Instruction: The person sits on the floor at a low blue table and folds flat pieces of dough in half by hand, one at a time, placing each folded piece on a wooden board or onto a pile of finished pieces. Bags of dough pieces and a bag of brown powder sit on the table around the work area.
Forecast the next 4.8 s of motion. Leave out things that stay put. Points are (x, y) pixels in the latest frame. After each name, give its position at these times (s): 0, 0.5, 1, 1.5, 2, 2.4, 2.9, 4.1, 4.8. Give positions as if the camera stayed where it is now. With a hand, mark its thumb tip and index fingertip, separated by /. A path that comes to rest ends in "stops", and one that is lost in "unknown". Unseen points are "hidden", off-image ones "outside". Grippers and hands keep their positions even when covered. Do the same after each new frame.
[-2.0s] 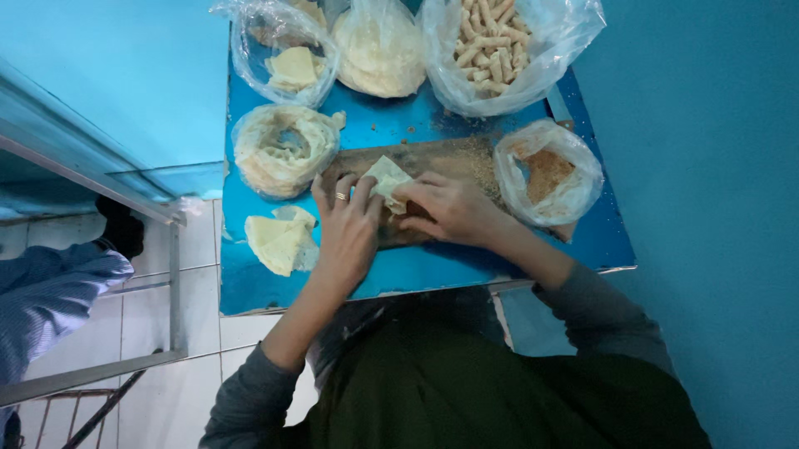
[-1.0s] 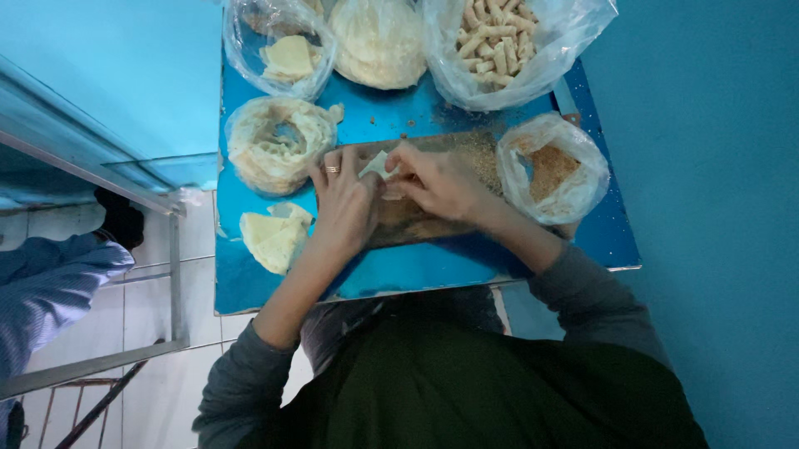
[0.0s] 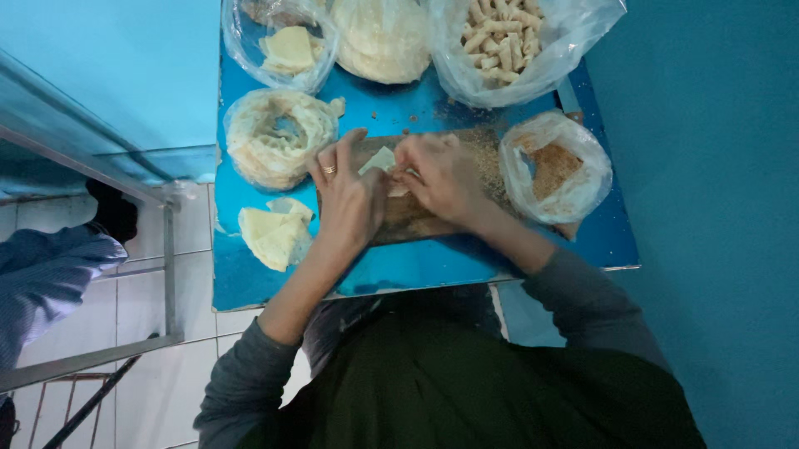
thin dough wrapper for a small roll: (391, 176) (385, 174) (380, 170) (406, 146) (401, 216) (405, 209) (405, 213) (404, 214) (397, 197)
left hand: (382, 182)/(374, 182) (378, 184)/(368, 143) (376, 180)/(363, 150) (377, 189)/(361, 159) (383, 234)/(380, 227) (389, 234)/(385, 224) (403, 226)/(397, 217) (388, 218)/(390, 208) (375, 188)/(369, 176)
right hand: (397, 175)/(403, 161) (392, 165)/(392, 150) (395, 197)/(382, 157) (400, 154)/(399, 108) (404, 229)/(399, 180) (399, 211)/(403, 170) (402, 209)/(400, 173) (415, 211)/(417, 189) (410, 215)/(397, 190)

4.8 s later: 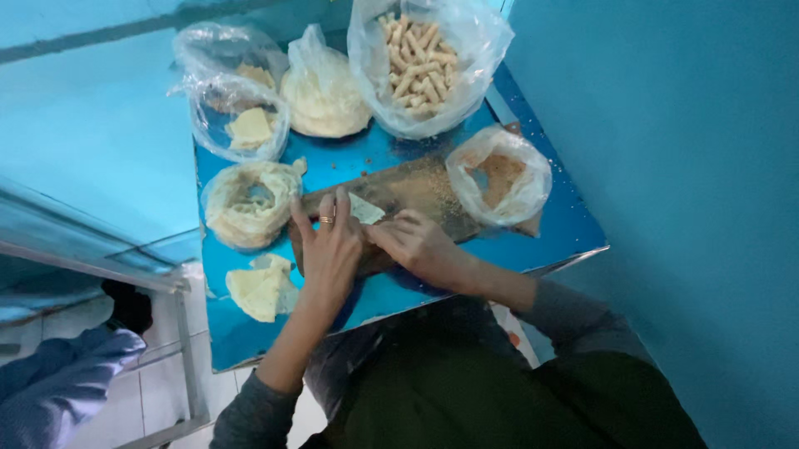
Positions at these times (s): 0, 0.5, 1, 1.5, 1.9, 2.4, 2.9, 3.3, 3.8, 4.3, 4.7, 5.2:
thin dough wrapper for a small roll: (368, 232) (430, 56) hidden hidden hidden hidden hidden hidden hidden hidden hidden hidden
thin dough wrapper for a small roll: (363, 210) (363, 210) (363, 210) (363, 210) (363, 210) (355, 212) (356, 212) (350, 212) (347, 205) (348, 206) (346, 201) (355, 222)
left hand: (349, 229)/(341, 219) (364, 238)/(345, 230) (333, 229)/(321, 228) (333, 224)/(314, 222) (328, 220)/(320, 219) (340, 215)/(337, 212) (346, 220)/(345, 205) (345, 226)/(342, 220) (338, 216)/(335, 204) (338, 224)/(336, 214) (339, 220)/(339, 208) (345, 243)/(349, 226)
right hand: (383, 246)/(365, 226) (457, 72)/(442, 31) (488, 210)/(474, 183) (438, 177)/(447, 169) (351, 232)/(330, 210) (374, 214)/(368, 183) (365, 207)/(362, 177) (359, 218)/(351, 201) (347, 211)/(341, 189) (361, 219)/(348, 203) (357, 205)/(351, 184) (363, 229)/(358, 209)

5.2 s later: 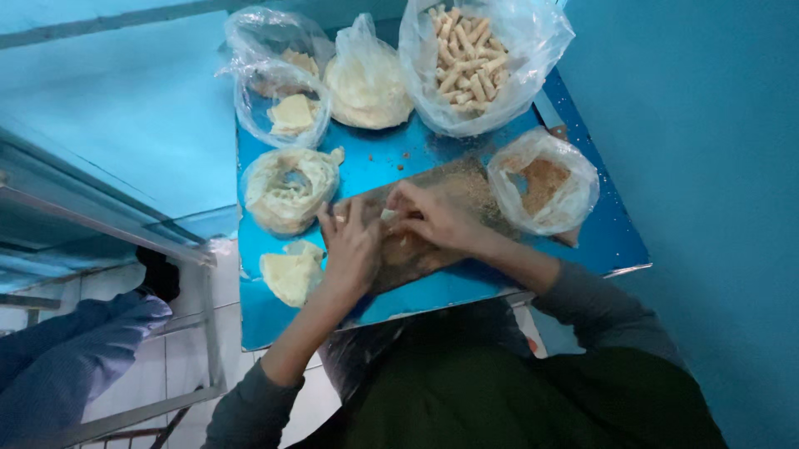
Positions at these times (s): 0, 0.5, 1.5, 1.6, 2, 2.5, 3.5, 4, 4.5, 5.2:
thin dough wrapper for a small roll: (388, 216) (387, 221) (386, 210) (386, 210) (382, 208) (443, 124) hidden hidden hidden hidden
stack of pale dough wedges: (288, 277) (288, 277) (288, 277) (288, 277) (288, 277) (290, 279) (417, 241) (390, 242) (277, 274) (283, 267)
thin triangular dough sheet: hidden hidden hidden hidden hidden hidden hidden (476, 188) (475, 170) (409, 259)
left hand: (375, 236)/(380, 219) (380, 227)/(371, 221) (303, 272)/(279, 253) (292, 288)/(271, 273) (286, 285)/(266, 278) (287, 272)/(265, 267) (346, 274)/(325, 247) (383, 253)/(386, 234) (276, 277)/(270, 287) (283, 268)/(264, 254)
right hand: (395, 224)/(392, 203) (396, 231)/(386, 214) (385, 192)/(376, 178) (393, 229)/(378, 199) (399, 216)/(369, 191) (451, 137)/(447, 95) (427, 229)/(413, 192) (394, 232)/(375, 201) (467, 193)/(454, 167) (415, 244)/(402, 215)

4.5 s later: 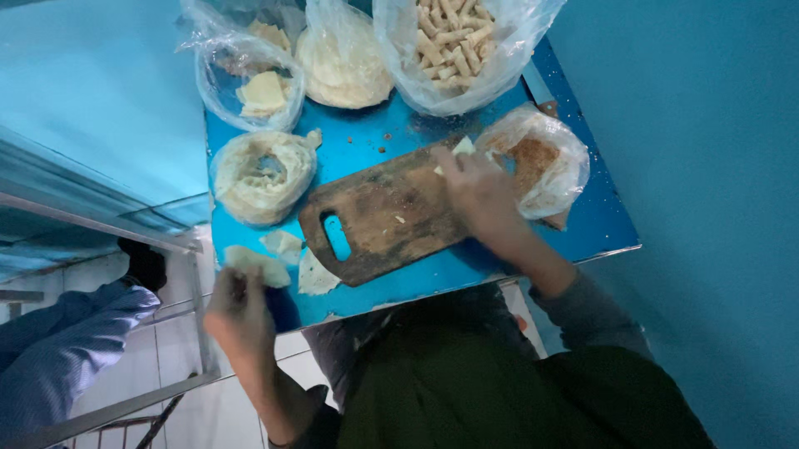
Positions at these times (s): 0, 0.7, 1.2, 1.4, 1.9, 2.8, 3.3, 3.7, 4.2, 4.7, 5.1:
thin triangular dough sheet: hidden hidden hidden hidden hidden (414, 225) (374, 209) stops
thin triangular dough sheet: (459, 151) (392, 247) (368, 241) (417, 190) (397, 232) (388, 257) (319, 271) (368, 259) (360, 267) (345, 254) (363, 262)
left hand: (256, 269)/(250, 279) (261, 259)/(240, 246) (335, 258)/(314, 240) (346, 264)/(330, 244) (382, 252)/(363, 226) (378, 264)/(341, 224) (315, 283)/(271, 262) (379, 270)/(351, 237) (329, 278)/(297, 255) (328, 256)/(303, 234) (342, 273)/(317, 255)
right hand: (453, 175)/(438, 148) (399, 230)/(384, 200) (388, 218)/(373, 192) (433, 188)/(424, 154) (410, 223)/(403, 187) (422, 221)/(420, 193) (387, 225)/(372, 208) (391, 275)/(381, 240) (433, 194)/(433, 171) (402, 265)/(389, 256) (415, 230)/(411, 215)

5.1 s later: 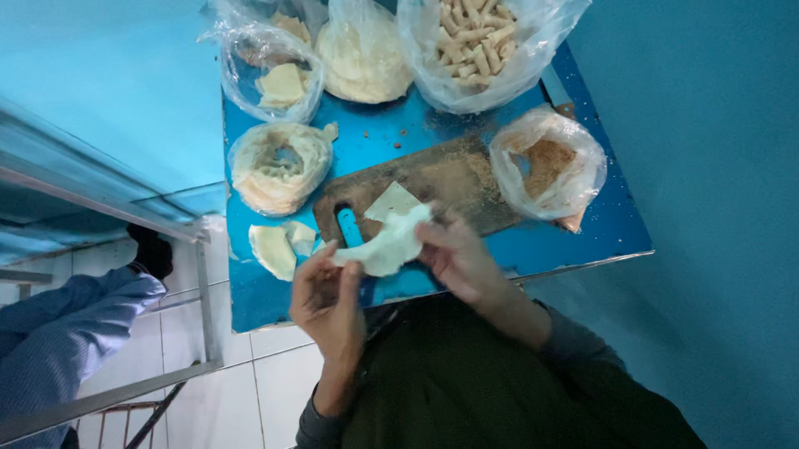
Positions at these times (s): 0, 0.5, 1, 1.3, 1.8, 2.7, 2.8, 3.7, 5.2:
thin triangular dough sheet: (404, 232) (396, 215) stops
thin triangular dough sheet: (375, 256) (326, 265) (377, 250) (405, 250) (397, 251) (402, 229) stops
left hand: (353, 265)/(329, 246) (316, 275)/(296, 264) (379, 275)/(364, 261) (402, 272)/(394, 265) (388, 273)/(376, 262) (396, 253)/(395, 228) (398, 250)/(397, 230) (413, 253)/(409, 230) (403, 264)/(402, 233)
right hand: (427, 227)/(423, 212) (416, 241)/(395, 218) (430, 243)/(426, 208) (424, 265)/(423, 221) (420, 264)/(423, 228) (419, 232)/(421, 193) (419, 234)/(420, 194) (314, 152)/(312, 144) (425, 222)/(389, 204)

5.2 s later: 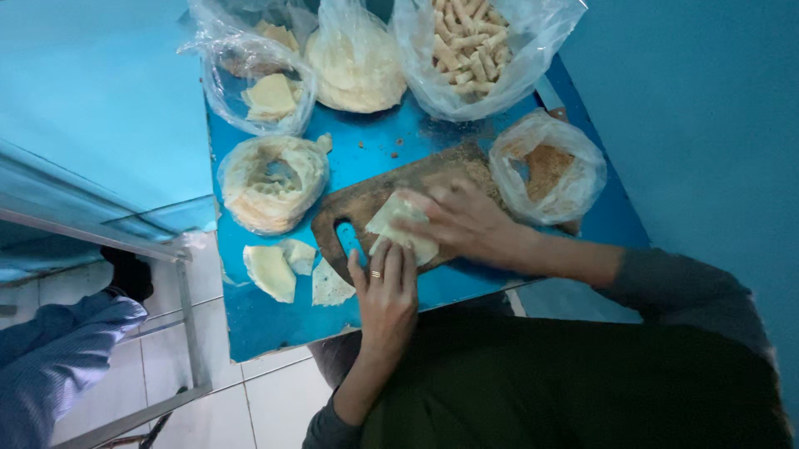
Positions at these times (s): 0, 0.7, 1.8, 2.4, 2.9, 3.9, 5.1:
left hand: (406, 276)/(403, 245) (395, 275)/(400, 246) (376, 269)/(366, 262) (389, 267)/(382, 267) (392, 266)/(391, 252) (393, 253)/(389, 247) (393, 249)/(391, 245)
right hand: (426, 232)/(390, 216) (488, 205)/(455, 184) (527, 177)/(548, 136) (427, 254)/(406, 232) (433, 249)/(433, 208) (415, 257)/(404, 225) (416, 253)/(404, 234)

